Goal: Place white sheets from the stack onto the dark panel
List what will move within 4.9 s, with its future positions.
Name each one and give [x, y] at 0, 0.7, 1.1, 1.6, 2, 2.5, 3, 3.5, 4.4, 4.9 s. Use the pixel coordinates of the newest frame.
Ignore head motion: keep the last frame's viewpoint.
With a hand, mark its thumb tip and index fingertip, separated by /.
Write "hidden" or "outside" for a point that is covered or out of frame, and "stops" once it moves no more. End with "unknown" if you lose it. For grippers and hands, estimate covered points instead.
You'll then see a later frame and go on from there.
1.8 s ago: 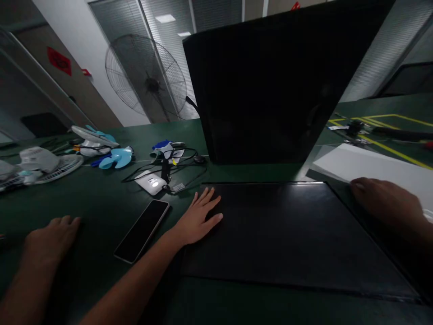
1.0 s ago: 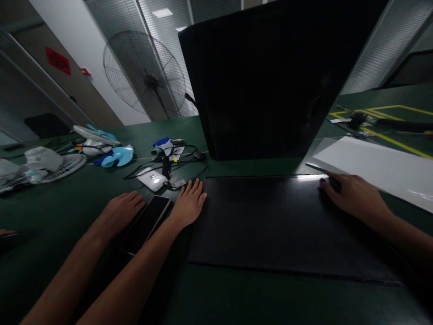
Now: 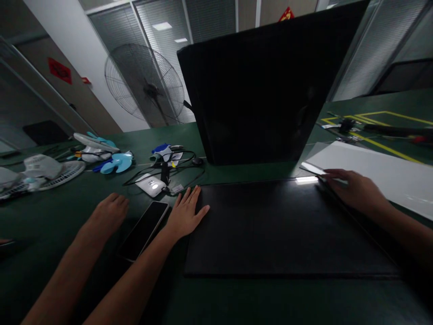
dark flat panel: [274, 226] [266, 286] stops
frosted translucent film: [311, 157] [345, 165] [343, 232] [265, 229] [266, 227] [266, 227] [266, 227] hidden hidden hidden
white sheet: hidden hidden hidden hidden [409, 190] [398, 197] [285, 229] [262, 230] stops
thin translucent film: hidden hidden hidden hidden hidden hidden hidden hidden [375, 202] [284, 225]
right hand: [326, 180]/[325, 172] [356, 176]/[364, 176] [281, 255]/[276, 243] [300, 212]/[290, 193] [367, 185]/[368, 185] [357, 184]/[362, 185] [280, 276]/[262, 260] [329, 190]/[327, 176] [310, 206]/[305, 193] [282, 278]/[257, 249]

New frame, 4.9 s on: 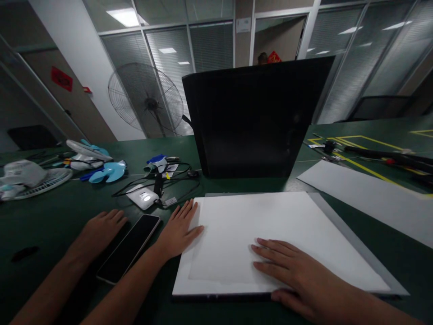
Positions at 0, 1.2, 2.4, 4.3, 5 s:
thin translucent film: [277, 241] [262, 242] [265, 245] hidden hidden
white sheet: [375, 197] [375, 197] [378, 197] [262, 243] [260, 246]
right hand: [276, 299]/[252, 267] [290, 300]/[258, 260] [344, 206]/[342, 205] [303, 221]/[310, 209] [289, 310]/[262, 274]

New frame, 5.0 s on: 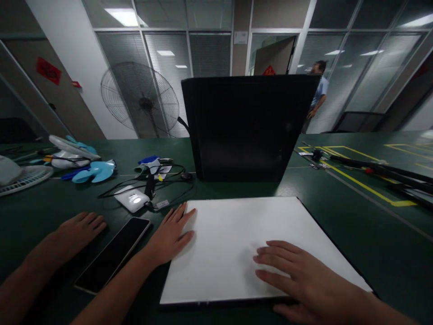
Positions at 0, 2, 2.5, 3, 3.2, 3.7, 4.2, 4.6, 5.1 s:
dark flat panel: [257, 302] hidden hidden hidden [253, 260] [251, 259] [255, 257] stops
white sheet: [254, 248] hidden hidden [362, 204] stops
clear glossy film: hidden hidden hidden hidden hidden [254, 260] [254, 255] [263, 261] [269, 267]
left hand: [192, 232]/[195, 211] [196, 229]/[197, 208] [195, 229]/[196, 208] [189, 220]/[192, 208] [190, 221]/[189, 210] [189, 220]/[188, 212] [190, 212]/[183, 202] [192, 212]/[187, 202] [195, 211]/[192, 202]

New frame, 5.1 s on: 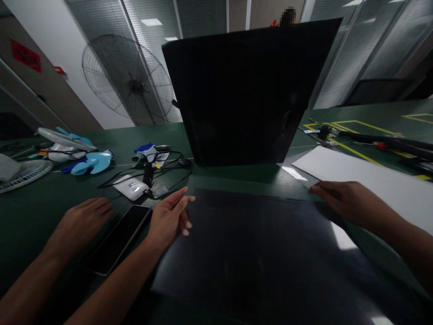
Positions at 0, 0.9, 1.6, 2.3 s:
dark flat panel: [257, 244] [263, 247] [246, 226] [240, 225]
white sheet: [375, 181] [375, 181] [375, 181] [405, 187]
left hand: [190, 198]/[187, 189] [198, 216]/[205, 202] [195, 212]/[187, 195] [193, 210]/[188, 195]
right hand: [310, 192]/[308, 193] [312, 193]/[314, 192] [322, 191]/[331, 179] [353, 191]/[352, 192]

